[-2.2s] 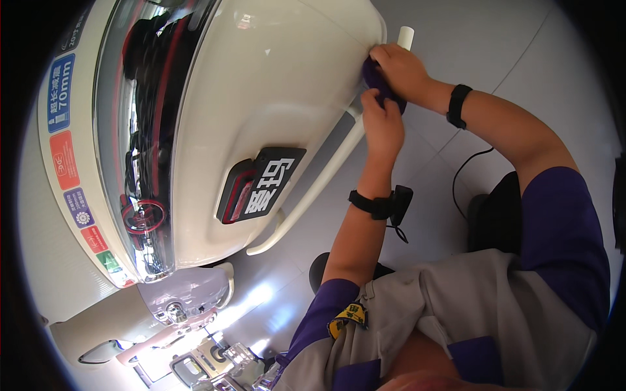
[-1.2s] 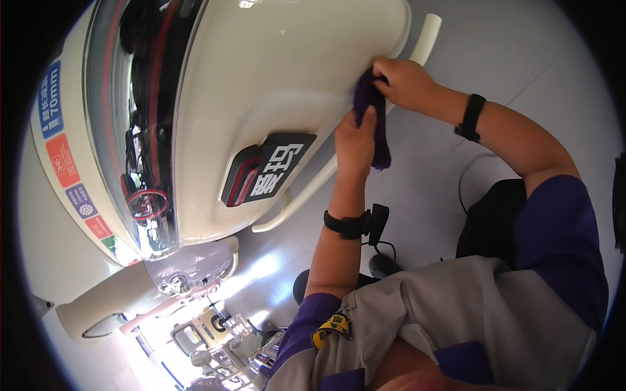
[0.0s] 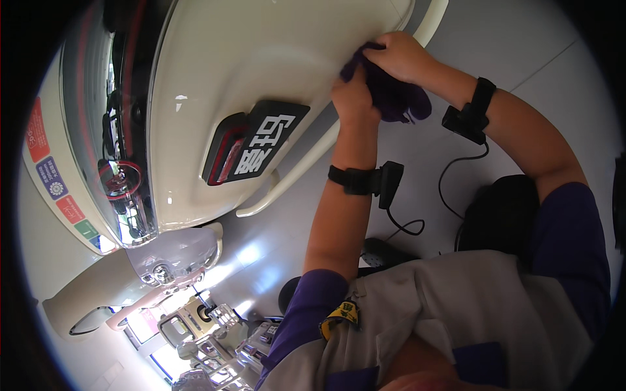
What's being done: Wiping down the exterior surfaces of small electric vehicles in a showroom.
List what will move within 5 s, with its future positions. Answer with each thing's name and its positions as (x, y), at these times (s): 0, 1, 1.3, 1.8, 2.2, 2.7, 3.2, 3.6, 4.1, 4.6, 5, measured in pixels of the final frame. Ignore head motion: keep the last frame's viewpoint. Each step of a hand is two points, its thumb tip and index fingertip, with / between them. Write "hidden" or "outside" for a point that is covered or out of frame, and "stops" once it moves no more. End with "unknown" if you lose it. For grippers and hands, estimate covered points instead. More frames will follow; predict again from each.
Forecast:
purple cleaning cloth: (385, 86) (369, 87) (375, 88) (372, 84) (352, 74) (360, 72) (370, 85) (349, 74) (331, 76) (325, 79) (332, 83)
left hand: (358, 61)/(355, 51) (349, 62)/(353, 52) (349, 61)/(353, 52) (346, 59)/(350, 52) (319, 44)/(325, 42) (332, 43)/(336, 47) (335, 54)/(340, 54) (320, 44)/(317, 52) (295, 43)/(298, 45) (281, 43)/(289, 49) (286, 52)/(294, 56)
right hand: (360, 52)/(365, 48) (351, 49)/(352, 43) (352, 52)/(357, 46) (351, 49)/(355, 41) (328, 36)/(339, 29) (341, 41)/(350, 33) (348, 52)/(350, 49) (325, 38)/(330, 35) (307, 38)/(317, 33) (303, 45)/(314, 39) (304, 45)/(316, 45)

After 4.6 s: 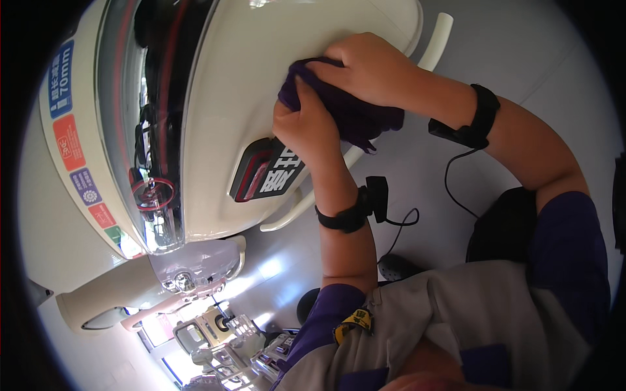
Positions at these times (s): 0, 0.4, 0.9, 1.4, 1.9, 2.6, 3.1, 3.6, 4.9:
purple cleaning cloth: (342, 106) (349, 109) (347, 103) (346, 106) (347, 93) (403, 105) (409, 89) (412, 85) (399, 84)
left hand: (300, 73)/(308, 78) (305, 82)/(313, 83) (301, 73)/(313, 76) (305, 75)/(318, 77) (307, 74)/(295, 76) (375, 87)/(384, 85) (387, 69)/(390, 58) (394, 73)/(397, 63) (379, 65)/(383, 56)
right hand: (320, 74)/(331, 67) (321, 75)/(333, 72) (321, 72)/(327, 69) (313, 78)/(319, 71) (328, 58)/(326, 40) (411, 87)/(416, 76) (388, 55)/(396, 48) (406, 56)/(410, 49) (387, 55)/(391, 46)

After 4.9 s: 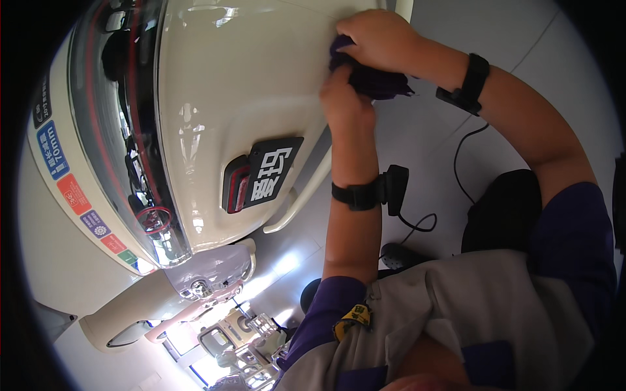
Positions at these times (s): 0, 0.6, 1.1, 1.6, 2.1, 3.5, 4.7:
purple cleaning cloth: (370, 76) (379, 70) (380, 73) (366, 77) (396, 74) (387, 81) (393, 78)
left hand: (345, 61)/(350, 50) (357, 57)/(358, 49) (352, 55)/(355, 48) (343, 59)/(344, 50) (374, 63)/(374, 54) (364, 79)/(371, 73) (381, 61)/(387, 57)
right hand: (353, 48)/(356, 38) (357, 42)/(365, 32) (350, 43)/(360, 34) (345, 49)/(353, 42) (378, 41)/(386, 34) (380, 53)/(388, 45) (371, 50)/(374, 42)

